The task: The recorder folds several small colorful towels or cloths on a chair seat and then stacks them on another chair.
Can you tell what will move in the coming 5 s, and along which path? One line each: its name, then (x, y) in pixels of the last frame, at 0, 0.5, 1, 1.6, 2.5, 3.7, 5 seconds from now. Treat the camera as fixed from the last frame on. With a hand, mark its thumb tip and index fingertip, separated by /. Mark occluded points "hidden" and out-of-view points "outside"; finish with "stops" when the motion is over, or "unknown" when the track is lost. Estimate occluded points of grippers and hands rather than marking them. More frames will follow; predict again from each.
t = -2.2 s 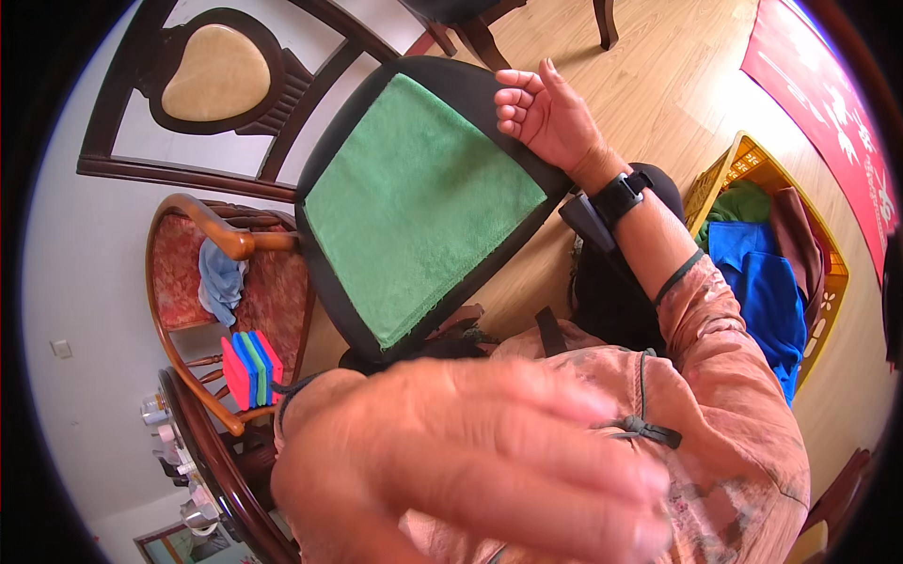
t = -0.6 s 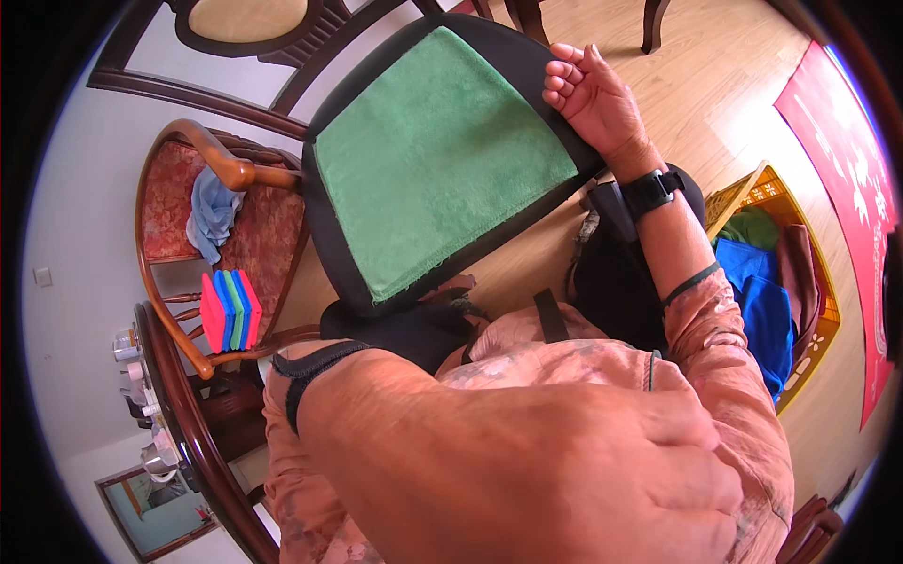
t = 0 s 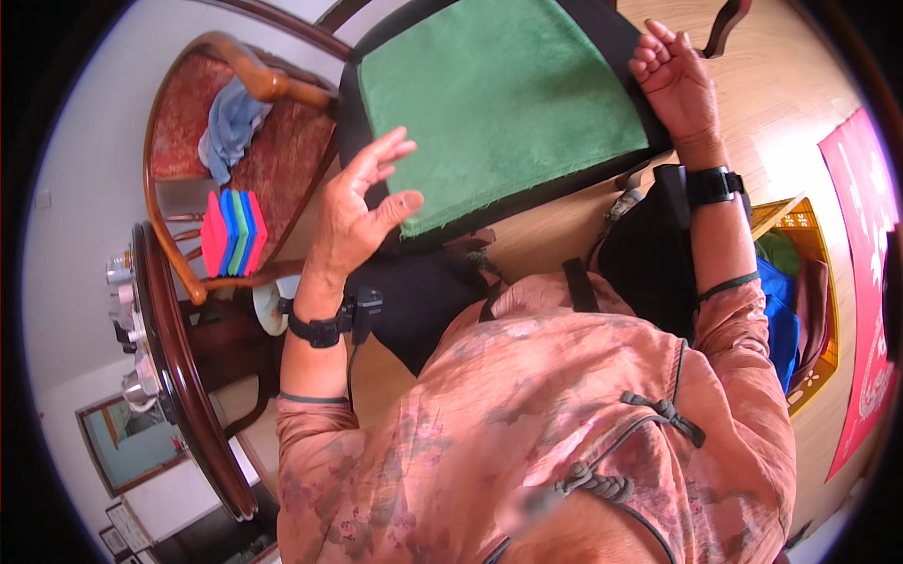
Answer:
green towel: (494, 110) (494, 110) (494, 110) (494, 110) (490, 87) (471, 154) (494, 129)
left hand: (428, 205)/(403, 135) (445, 238)/(426, 190) (441, 228)/(434, 206) (430, 222)/(428, 207) (394, 186)/(392, 178) (363, 268)/(361, 259) (378, 111)/(374, 118)
right hand: (684, 40)/(646, 26) (685, 41)/(648, 27) (687, 40)/(652, 27) (608, 85)/(603, 74) (622, 161)/(611, 127) (666, 193)/(660, 172) (574, 40)/(575, 42)

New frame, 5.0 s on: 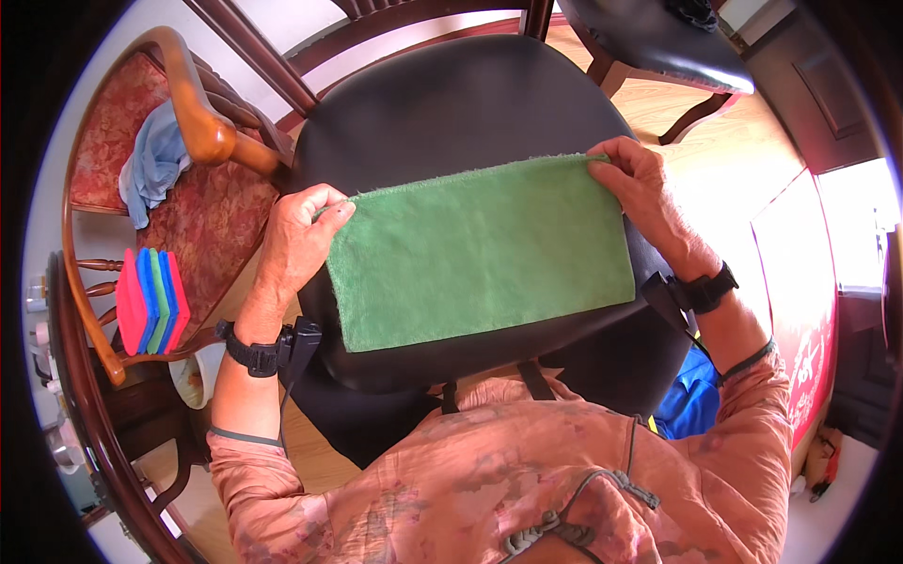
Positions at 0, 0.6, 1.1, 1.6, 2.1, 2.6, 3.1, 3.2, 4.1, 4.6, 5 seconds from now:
green towel: (483, 254) (482, 247) (478, 223) stops
left hand: (347, 207)/(339, 212) (346, 204)/(333, 204) (435, 267)/(414, 216) (480, 286)/(458, 199) (461, 296)/(434, 204) (457, 288)/(433, 199) unknown
right hand: (594, 167)/(590, 165) (587, 161)/(592, 151) (548, 226)/(546, 171) (510, 240)/(522, 172) (541, 230)/(565, 158) (539, 221)/(563, 152) (683, 172)/(643, 150) (687, 172)/(645, 151) (692, 178)/(649, 150) (690, 176)/(654, 153) (698, 182)/(660, 153)

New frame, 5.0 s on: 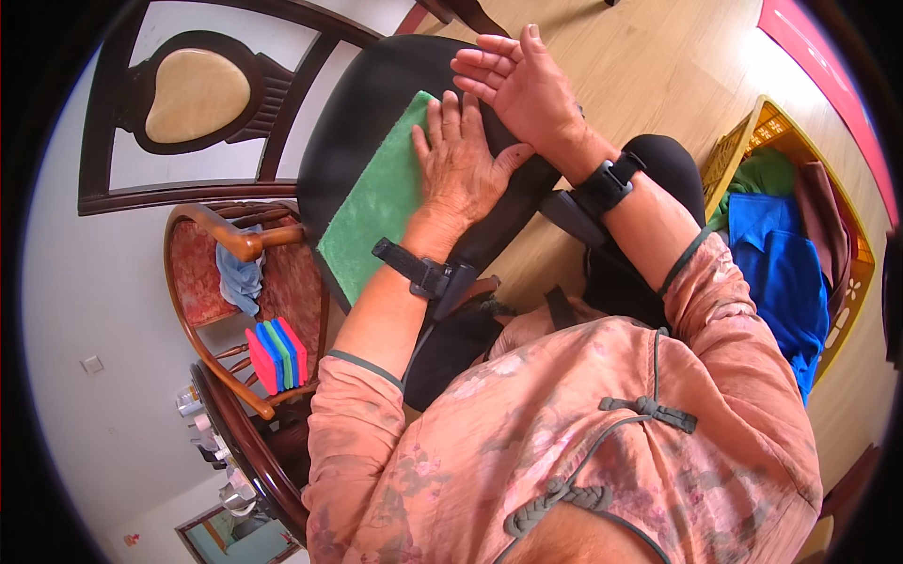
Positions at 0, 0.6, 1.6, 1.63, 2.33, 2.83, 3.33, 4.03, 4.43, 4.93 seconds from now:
left hand: (533, 153)/(464, 94) (516, 142)/(452, 93) (493, 156)/(448, 107) (493, 155)/(448, 107) (474, 164)/(419, 120) (485, 164)/(426, 121) (393, 235)/(345, 209) (398, 230)/(349, 201) (442, 226)/(388, 187) (435, 226)/(384, 186)
right hand: (529, 28)/(478, 41) (521, 28)/(475, 43) (436, 143)/(424, 119) (436, 144)/(424, 119) (402, 122)/(395, 93) (423, 100)/(419, 89) (420, 114)/(422, 100) stops

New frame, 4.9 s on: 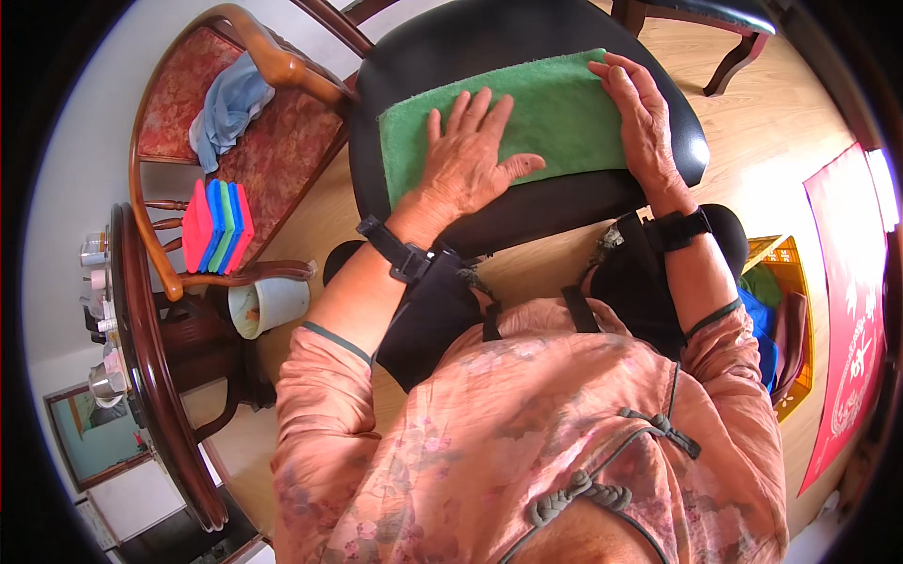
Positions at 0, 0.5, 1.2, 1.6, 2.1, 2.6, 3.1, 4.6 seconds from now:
left hand: (539, 164)/(501, 97) (489, 156)/(451, 97) (559, 154)/(520, 86) (565, 159)/(532, 90) unknown

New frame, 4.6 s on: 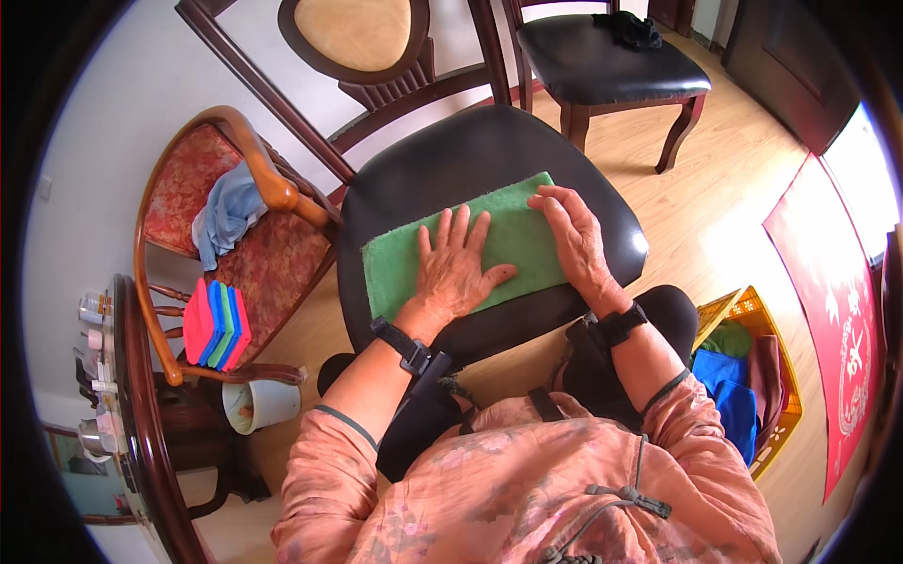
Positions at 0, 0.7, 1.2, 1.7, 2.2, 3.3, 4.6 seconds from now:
right hand: (549, 200)/(540, 194) (543, 202)/(537, 195) (543, 205)/(538, 197) (584, 193)/(586, 180) (601, 196)/(597, 187) (607, 197)/(598, 185) (615, 194)/(606, 181)

